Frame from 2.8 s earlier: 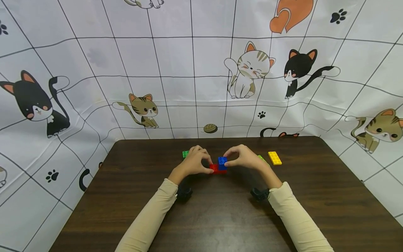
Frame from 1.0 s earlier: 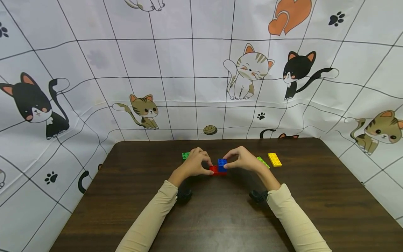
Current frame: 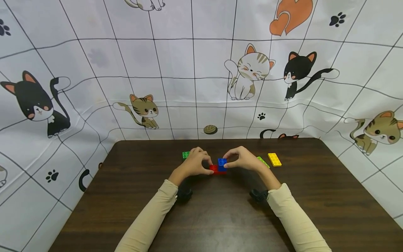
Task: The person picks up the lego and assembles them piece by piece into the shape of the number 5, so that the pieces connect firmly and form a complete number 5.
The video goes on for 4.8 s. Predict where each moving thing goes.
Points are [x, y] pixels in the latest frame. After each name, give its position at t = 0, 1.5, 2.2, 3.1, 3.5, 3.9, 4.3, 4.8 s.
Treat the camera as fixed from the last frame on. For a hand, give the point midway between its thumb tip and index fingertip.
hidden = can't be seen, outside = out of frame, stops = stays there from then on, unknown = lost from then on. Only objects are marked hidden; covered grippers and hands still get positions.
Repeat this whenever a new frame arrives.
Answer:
lime green flat lego plate: [263, 162] [263, 162] [263, 162] [262, 164] [260, 164] [257, 165] [256, 166] [255, 164]
right hand: [221, 162] [231, 155] [254, 157] [260, 166] [260, 167] [259, 167] [258, 167] [257, 161]

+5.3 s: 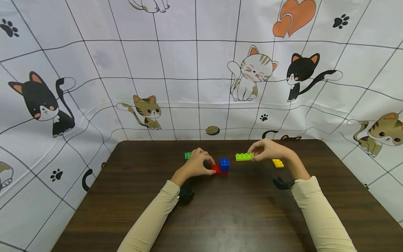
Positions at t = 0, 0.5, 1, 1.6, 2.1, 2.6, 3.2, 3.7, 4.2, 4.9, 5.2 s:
lime green flat lego plate: [244, 157] [232, 153] [226, 154] [221, 156] [220, 158] stops
right hand: [248, 157] [236, 155] [229, 156] [224, 157] [223, 159] stops

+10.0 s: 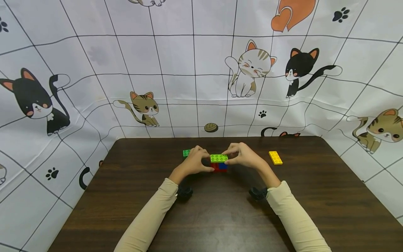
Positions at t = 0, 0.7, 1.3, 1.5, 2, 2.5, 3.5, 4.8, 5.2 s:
green square lego brick: [186, 153] [186, 153] [186, 153] [186, 153] [186, 153] [186, 153] [187, 155] [194, 149] [200, 147]
left hand: [210, 165] [210, 164] [210, 165] [209, 163] [195, 151] [187, 154] [183, 157] [188, 152] [194, 150]

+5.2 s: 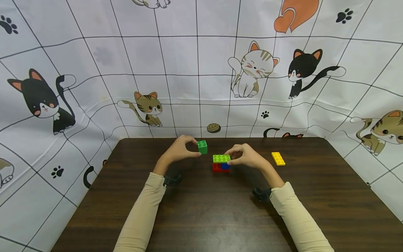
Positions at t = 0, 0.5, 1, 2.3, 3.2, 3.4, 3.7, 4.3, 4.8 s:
green square lego brick: [202, 147] [211, 149] [216, 151] stops
left hand: [196, 150] [206, 152] [210, 154] stops

